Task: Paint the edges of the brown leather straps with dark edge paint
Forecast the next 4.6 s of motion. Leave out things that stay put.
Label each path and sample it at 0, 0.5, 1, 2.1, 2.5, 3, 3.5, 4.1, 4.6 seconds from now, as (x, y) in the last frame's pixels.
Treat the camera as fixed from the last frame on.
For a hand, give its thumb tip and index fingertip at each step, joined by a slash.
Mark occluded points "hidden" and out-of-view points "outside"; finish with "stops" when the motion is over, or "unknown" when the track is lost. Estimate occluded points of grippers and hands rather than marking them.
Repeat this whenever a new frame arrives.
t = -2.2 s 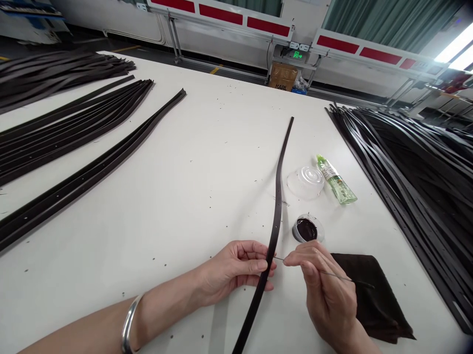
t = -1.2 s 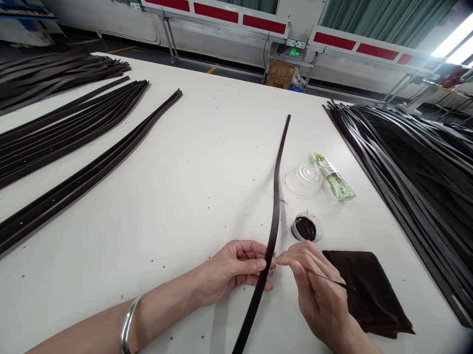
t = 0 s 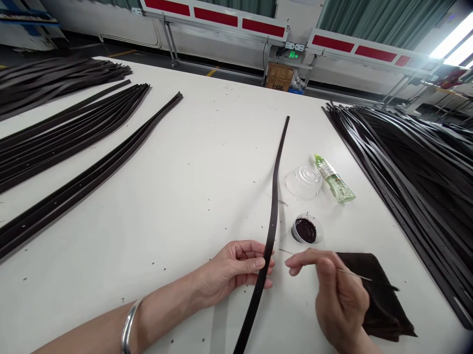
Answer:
dark brown leather strap: (274, 209) (287, 215) (277, 206) stops
thin metal paint applicator stick: (325, 265) (322, 264) (338, 221) (345, 229) (330, 257) (316, 272) (315, 272) stops
left hand: (268, 262)/(270, 256) (274, 276)/(280, 271) (270, 266)/(272, 258) (270, 265)/(272, 256) (271, 268)/(273, 259) (271, 268)/(272, 260) (271, 267)/(274, 259) stops
right hand: (318, 261)/(295, 264) (292, 242)/(304, 244) (327, 221)/(316, 229) (343, 224)/(322, 233) (318, 255)/(298, 263) (301, 267)/(285, 273) (295, 264)/(280, 270) (295, 266)/(278, 269) (295, 265)/(277, 268)

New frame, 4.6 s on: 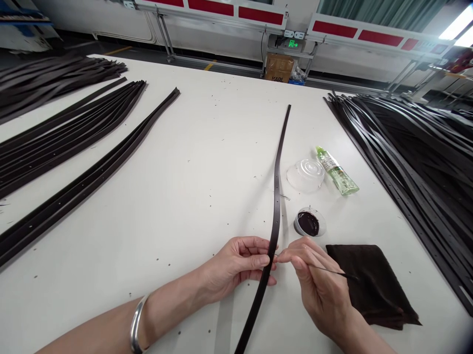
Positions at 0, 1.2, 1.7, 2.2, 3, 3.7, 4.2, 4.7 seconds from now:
dark brown leather strap: (277, 201) (289, 202) (277, 191) (276, 191) stops
thin metal paint applicator stick: (315, 266) (324, 257) (343, 212) (324, 213) (349, 216) (323, 265) (316, 265) (315, 268)
left hand: (274, 260)/(279, 250) (276, 272)/(282, 266) (273, 260)/(276, 251) stops
right hand: (297, 258)/(279, 261) (294, 235)/(303, 233) (333, 211)/(319, 219) (315, 214)/(310, 227) (336, 214)/(320, 222) (306, 261)/(290, 266) (298, 260)/(283, 267) (296, 261)/(281, 268)

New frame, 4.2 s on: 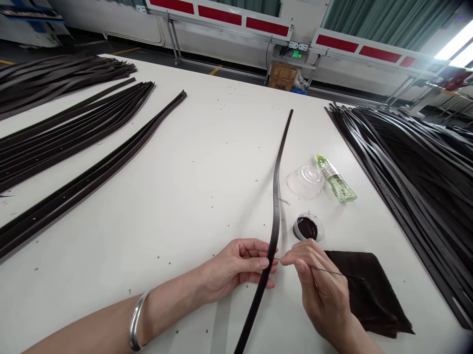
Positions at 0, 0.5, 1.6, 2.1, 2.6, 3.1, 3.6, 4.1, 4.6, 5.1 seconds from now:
dark brown leather strap: (276, 199) (277, 198) (277, 198) (276, 199) (287, 200) (280, 197) (278, 196) stops
thin metal paint applicator stick: (316, 268) (315, 270) (315, 269) (311, 268) (323, 259) (369, 246) (320, 266) (320, 269) (377, 306) (373, 227)
left hand: (273, 263)/(274, 254) (275, 263)/(276, 255) (273, 261)/(278, 253) (271, 259)/(270, 249) (278, 281)/(278, 269) (274, 272)/(276, 265) (274, 271)/(273, 263) (274, 271)/(275, 264) (271, 261)/(274, 257) (271, 260)/(274, 250)
right hand: (299, 263)/(284, 269) (297, 263)/(282, 270) (301, 263)/(284, 269) (283, 247)/(291, 250) (294, 238)/(302, 240) (357, 226)/(345, 207) (306, 251)/(291, 239) (309, 252)/(292, 241) (350, 301)/(356, 283) (372, 222)/(342, 223)

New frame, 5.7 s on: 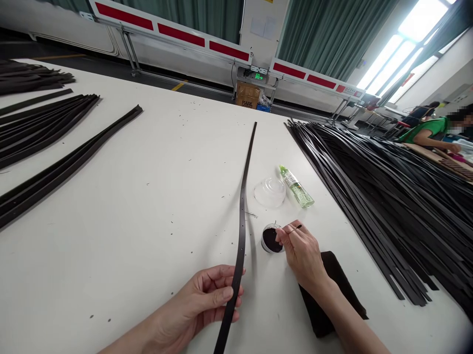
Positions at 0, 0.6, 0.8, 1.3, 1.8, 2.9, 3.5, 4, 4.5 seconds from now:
dark brown leather strap: (242, 208) (241, 210) (240, 211) (239, 212) (239, 211) (239, 210) (240, 211) (220, 231) (190, 262)
thin metal paint applicator stick: (289, 232) (304, 238) (296, 252) (285, 289) (283, 289) (278, 297) (276, 295) (251, 179) hidden
right hand: (280, 232)/(279, 246) (303, 231)/(290, 249) (296, 245)/(282, 264) (271, 286)/(257, 300) (271, 287)/(254, 299) (264, 289)/(247, 301) (269, 290)/(249, 301) (243, 173)/(244, 174) (217, 144)/(221, 147)

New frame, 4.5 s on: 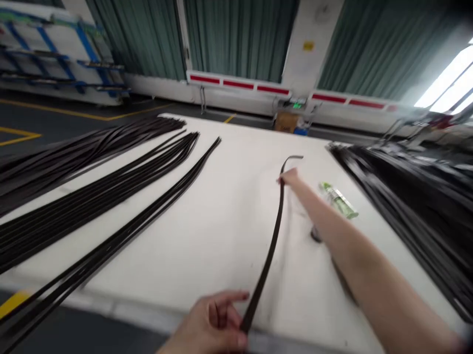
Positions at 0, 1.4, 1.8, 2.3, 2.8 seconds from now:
dark brown leather strap: (279, 216) (247, 255) (242, 267) (235, 276) (233, 287)
thin metal paint applicator stick: hidden (289, 201) (286, 204) (282, 211) (290, 218)
left hand: outside/(242, 302) outside outside outside unknown
right hand: (286, 159)/(286, 161) (270, 194)/(270, 196) (267, 201)/(268, 202) (262, 207)/(265, 207) (266, 211)/(268, 211)

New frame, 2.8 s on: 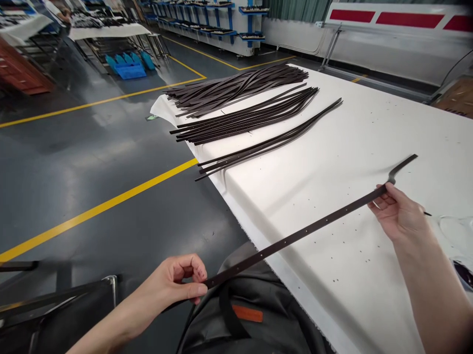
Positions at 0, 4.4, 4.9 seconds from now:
dark brown leather strap: (327, 220) hidden (342, 113)
thin metal paint applicator stick: (421, 211) (332, 134) outside
right hand: (384, 188)/(386, 190) (326, 128)/(325, 130) outside

